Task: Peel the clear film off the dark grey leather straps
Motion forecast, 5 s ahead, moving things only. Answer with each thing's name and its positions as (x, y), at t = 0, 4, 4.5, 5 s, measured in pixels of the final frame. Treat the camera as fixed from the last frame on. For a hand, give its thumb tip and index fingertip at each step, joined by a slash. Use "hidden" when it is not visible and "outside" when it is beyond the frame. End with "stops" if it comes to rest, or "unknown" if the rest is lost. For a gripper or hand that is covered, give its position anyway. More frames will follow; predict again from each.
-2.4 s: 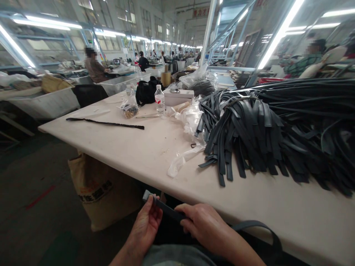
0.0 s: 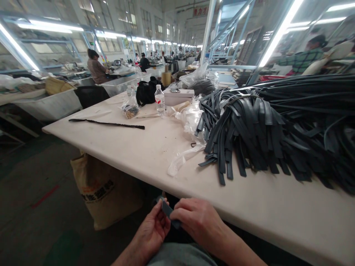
clear plastic film sleeve: (182, 158) (199, 152) (199, 147) (206, 156)
left hand: (161, 203)/(164, 201) (187, 158)/(187, 156) (188, 147)/(189, 149) (194, 137)/(199, 140)

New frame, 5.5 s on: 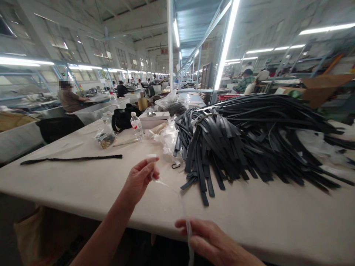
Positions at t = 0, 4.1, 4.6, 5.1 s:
clear plastic film sleeve: (181, 197) (149, 211) (128, 215) (129, 225)
dark grey leather strap: hidden (171, 248) (160, 224) (157, 238)
left hand: (154, 164)/(158, 161) (156, 214)/(156, 212) (134, 213)/(135, 210) (140, 226)/(141, 224)

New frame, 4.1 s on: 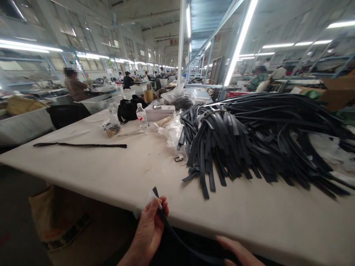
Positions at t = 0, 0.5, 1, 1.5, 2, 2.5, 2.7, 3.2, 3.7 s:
clear plastic film sleeve: (151, 198) (132, 199) (132, 208) (118, 222) (127, 228) (120, 229) (129, 225) (134, 229) (139, 231)
dark grey leather strap: (171, 233) (162, 210) (158, 223) (150, 228) (147, 232) (151, 232) (149, 231) (147, 229) (153, 235)
left hand: (158, 201)/(158, 199) (137, 198)/(138, 196) (142, 211)/(143, 208) (133, 222)/(135, 217) (144, 228)/(148, 226) (140, 228)/(142, 224) (145, 228)/(150, 225) (147, 228)/(151, 225) (149, 229)/(151, 228)

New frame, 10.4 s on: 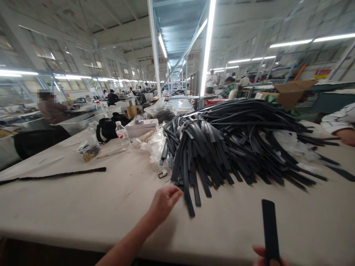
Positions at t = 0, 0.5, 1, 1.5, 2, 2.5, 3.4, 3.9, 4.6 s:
dark grey leather strap: hidden hidden (213, 232) (153, 204) (151, 207) (152, 212) (191, 241) (190, 243) (189, 243)
clear plastic film sleeve: hidden (159, 162) (161, 186) (154, 190) (157, 195) (161, 195) (151, 198) (151, 199) (151, 203)
left hand: (182, 196)/(183, 200) (168, 179)/(169, 181) (163, 217)/(165, 221) (159, 262)/(155, 264) (168, 235)/(171, 232) (172, 250)/(172, 253) (171, 213)/(172, 217) (171, 214)/(173, 216) (167, 213)/(171, 217)

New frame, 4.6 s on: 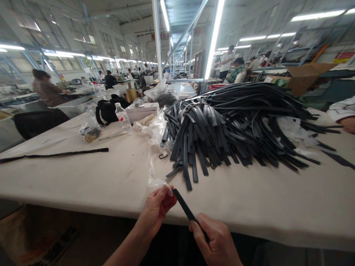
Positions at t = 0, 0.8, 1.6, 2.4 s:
dark grey leather strap: (186, 209) (174, 208) (126, 258) (137, 236)
clear plastic film sleeve: (153, 177) (145, 167) (53, 258) (121, 234)
left hand: (167, 185)/(171, 189) (160, 193)/(163, 194) (113, 261)/outside (135, 236)/(135, 235)
right hand: (193, 221)/(194, 235) (188, 223)/(188, 234) (149, 251)/(149, 263) (144, 237)/(137, 227)

